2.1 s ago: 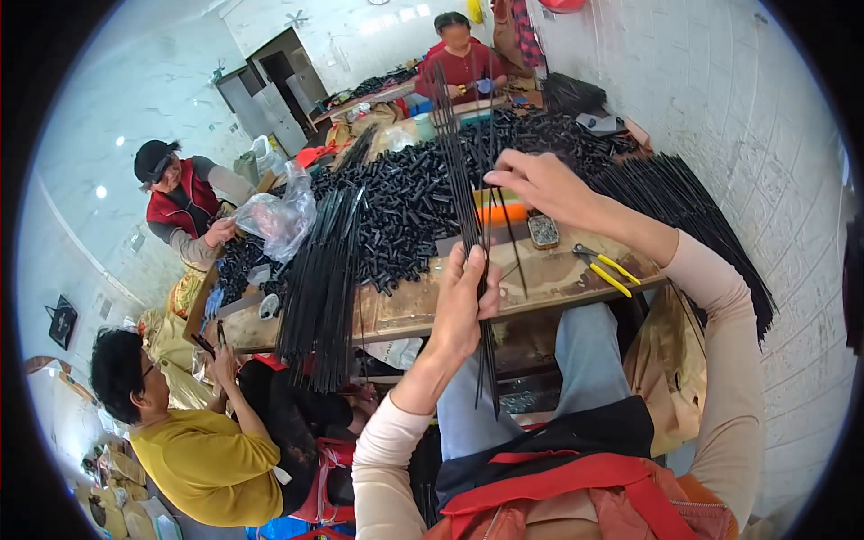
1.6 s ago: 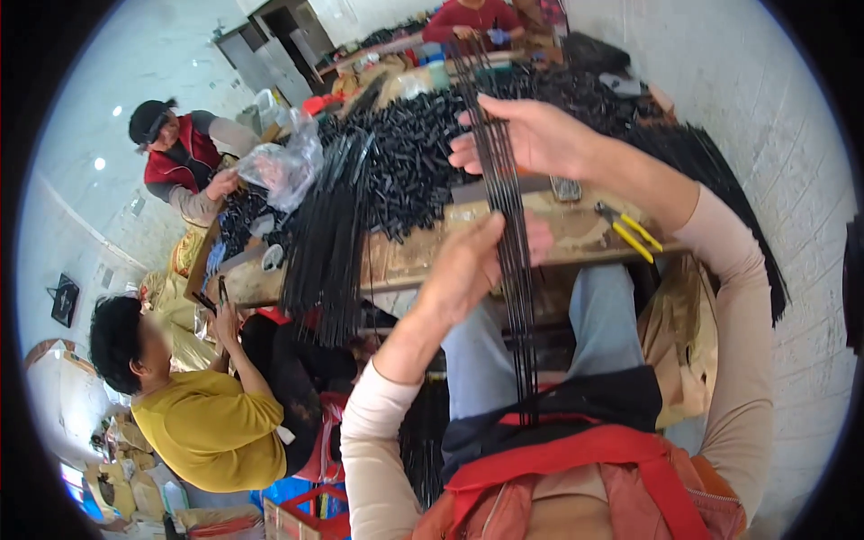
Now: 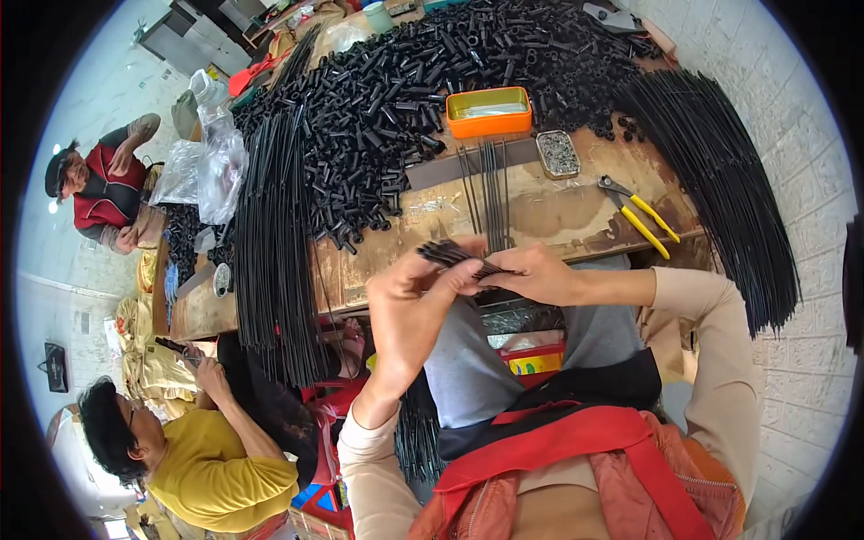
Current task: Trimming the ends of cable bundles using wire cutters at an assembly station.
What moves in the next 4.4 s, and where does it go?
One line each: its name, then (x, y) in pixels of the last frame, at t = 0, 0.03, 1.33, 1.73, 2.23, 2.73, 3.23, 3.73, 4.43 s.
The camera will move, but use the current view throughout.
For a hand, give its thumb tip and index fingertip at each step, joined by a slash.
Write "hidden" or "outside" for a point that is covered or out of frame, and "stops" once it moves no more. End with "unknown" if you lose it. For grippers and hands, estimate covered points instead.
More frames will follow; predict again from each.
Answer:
bundle of black hinged umbrella ribs: (483, 267) (488, 266) (499, 256) (505, 261) (487, 244) (494, 268) (495, 272) (494, 278) (499, 255)
thin silver wire: hidden hidden hidden hidden (468, 114) (510, 207) (513, 216) (504, 218) (487, 224)
left hand: (469, 276)/(471, 251) (472, 269)/(474, 242) (511, 278)/(510, 237) (517, 295)/(525, 251) (501, 257)/(494, 214) (484, 228)/(484, 203) (491, 231)/(492, 206) (486, 234)/(489, 208) (505, 288)/(508, 233)
right hand: (489, 283)/(479, 271) (490, 284)/(480, 271) (503, 219)/(482, 194) (489, 105)/(488, 104) (492, 122)/(489, 115) (559, 218)/(504, 209) (553, 236)/(509, 212) (576, 224)/(546, 202) (540, 138)/(533, 129)

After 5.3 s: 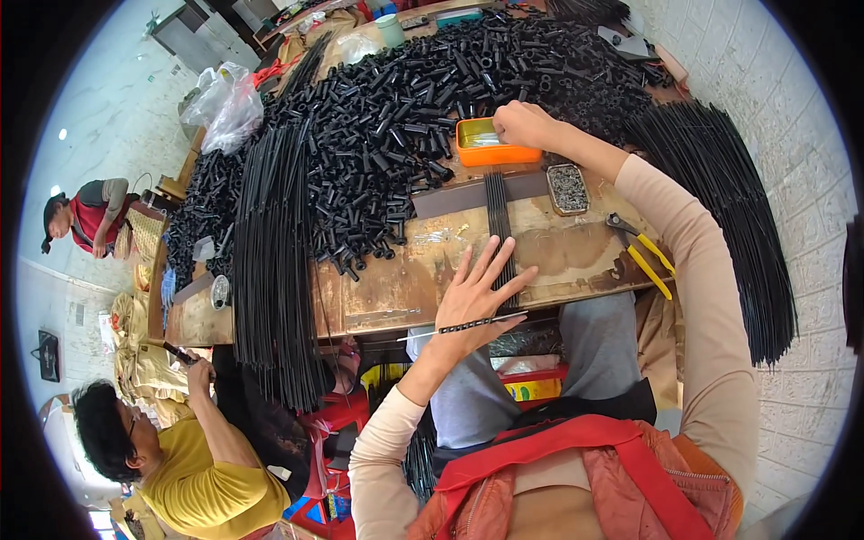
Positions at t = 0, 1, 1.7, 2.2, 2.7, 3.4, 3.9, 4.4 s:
bundle of black hinged umbrella ribs: (504, 270) (503, 279) (504, 284) (500, 285) (500, 292) (500, 302) stops
thin silver wire: (466, 325) (443, 303) (451, 305) (454, 303) (460, 349) (467, 412) (462, 426) (445, 429)
thin silver wire: hidden (496, 167) (496, 169) (503, 169) (491, 169) (487, 175) (484, 179) (480, 178)
right hand: (507, 135)/(505, 134) (523, 171)/(507, 165) (522, 175)/(505, 169) (527, 167)/(526, 163) (511, 169)/(508, 166) (507, 128)/(504, 128) (522, 175)/(500, 171) (520, 176)/(497, 173)

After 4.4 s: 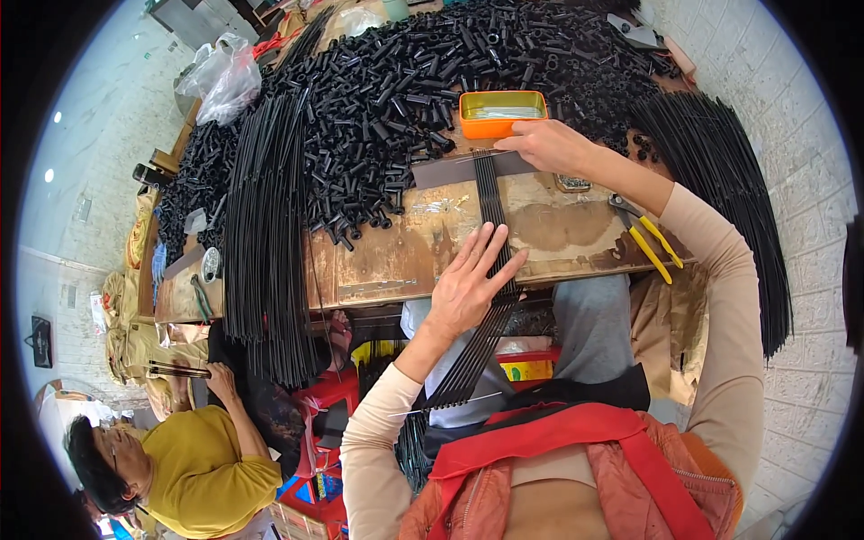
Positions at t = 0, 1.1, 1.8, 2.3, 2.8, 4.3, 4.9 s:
bundle of black hinged umbrella ribs: (501, 277) (499, 276) (530, 243) (534, 227) hidden (538, 291) (534, 295)
thin silver wire: (439, 406) (459, 406) hidden hidden hidden hidden hidden
left hand: (492, 281)/(525, 249) (490, 283)/(524, 250) (507, 191)/(510, 182) (539, 263)/(533, 274) (574, 288)/(595, 253) (426, 118)/(435, 105) (435, 145)/(419, 130)
right hand: (524, 151)/(500, 146) (506, 147)/(499, 139) (521, 278)/(508, 281) outside (727, 104)/(684, 207) (528, 290)/(528, 301) (521, 294)/(522, 298)

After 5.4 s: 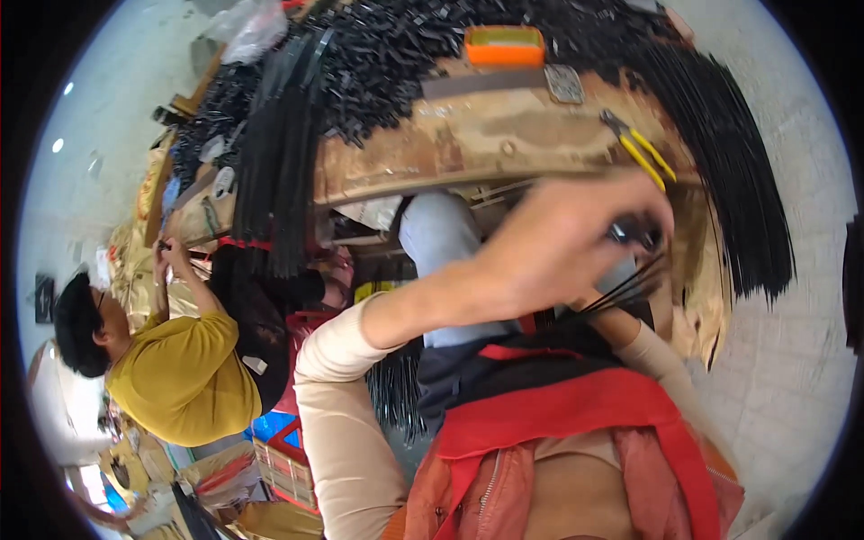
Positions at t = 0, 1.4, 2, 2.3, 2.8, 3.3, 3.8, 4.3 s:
bundle of black hinged umbrella ribs: (614, 290) (542, 314) stops
black plastic umbrella runner sleeve: (645, 235) (476, 211) (475, 204) (478, 205) (478, 204) (482, 204) stops
black plastic umbrella top cap: (620, 232) (450, 222) (449, 222) (454, 213) stops
left hand: (628, 201)/(631, 190) (474, 220)/(478, 216) (475, 215)/(469, 192) (478, 214)/(475, 197) (478, 214)/(473, 197) (478, 217)/(480, 207) stops
right hand: (528, 223)/(514, 215) (516, 266)/(509, 262) stops

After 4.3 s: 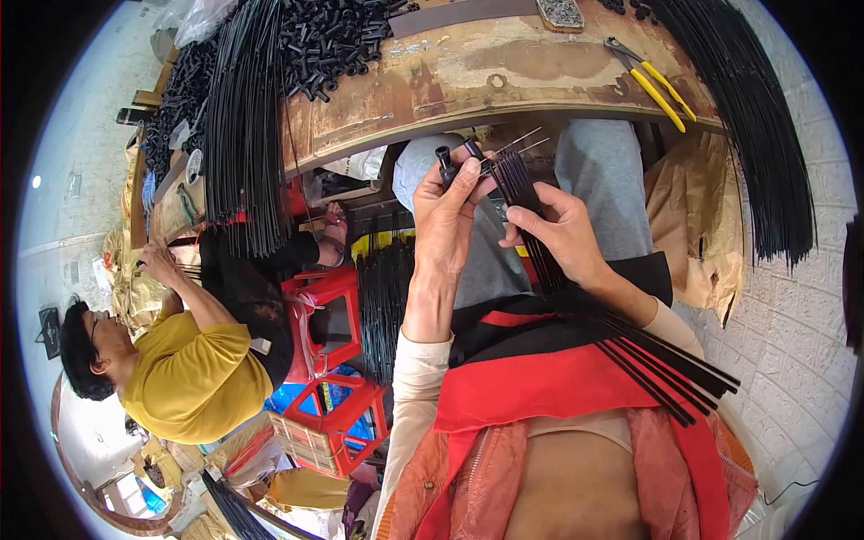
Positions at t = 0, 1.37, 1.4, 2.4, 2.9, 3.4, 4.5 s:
thin silver wire: (510, 146) (505, 154) (503, 154) (495, 166) stops
thin silver wire: (518, 153) (515, 158) (514, 158) (508, 166) (502, 169) (501, 171) (505, 164)
black plastic umbrella runner sleeve: (474, 150) (487, 152) (488, 152) (480, 160) (473, 170) (474, 173) (480, 175)
black plastic umbrella top cap: (445, 163) (471, 164) (471, 164) (438, 181) (434, 132) (451, 136) (459, 138)
left hand: (469, 168)/(471, 152) (481, 168)/(510, 155) (480, 169)/(510, 156) (445, 187)/(459, 162) (457, 131)/(486, 128) (468, 152)/(456, 138) (468, 170)/(439, 132)
right hand: (511, 212)/(508, 209) (520, 193)/(508, 190) (521, 194)/(507, 190) (514, 202)/(493, 194) (510, 208)/(487, 199) (507, 210)/(485, 197) (509, 201)/(487, 183)

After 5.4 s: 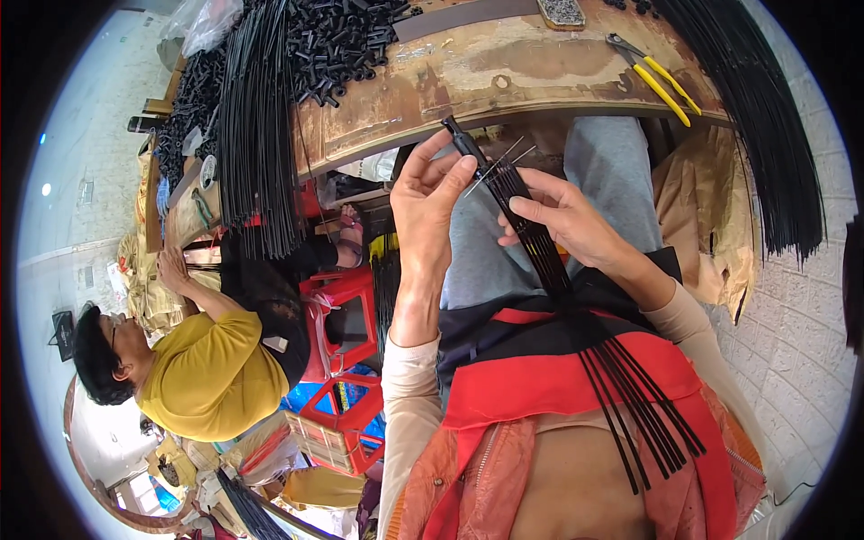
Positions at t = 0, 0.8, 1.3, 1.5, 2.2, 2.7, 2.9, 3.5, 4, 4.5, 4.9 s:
bundle of black hinged umbrella ribs: (548, 270) (551, 267) (499, 213) (486, 206) (474, 208) (471, 213) (468, 216) (468, 218) (478, 224) (474, 218) (480, 223)
thin silver wire: (495, 165) (502, 158) (501, 150) (495, 149) (466, 143) (464, 142) (464, 141) (462, 140) (463, 146) (460, 142) (465, 149)
thin silver wire: (509, 165) (510, 160) (511, 154) (504, 151) (474, 143) (472, 143) (471, 143) (469, 144) (470, 148) (466, 149) (471, 155)
black plastic umbrella top cap: (463, 140) (465, 139) (441, 127) (432, 130) (413, 138) (409, 148) (405, 139) (406, 117) (417, 124) (418, 126) (423, 133)
left hand: (474, 165)/(451, 136) (484, 179)/(453, 124) (471, 187)/(452, 158) (462, 184)/(443, 155) (439, 187)/(428, 149) (434, 181)/(427, 156) (417, 164)/(438, 148) (461, 171)/(440, 153) (474, 174)/(457, 159) (473, 166)/(469, 153) (474, 176)/(473, 163)
right hand: (515, 202)/(493, 184) (518, 198)/(491, 187) (501, 196)/(482, 170) (496, 196)/(485, 178) (479, 191)/(469, 184) (477, 192)/(465, 193) (475, 188)/(465, 186) (470, 186)/(469, 170) (475, 190)/(478, 179) (474, 189)/(470, 171) (487, 182)/(469, 175)

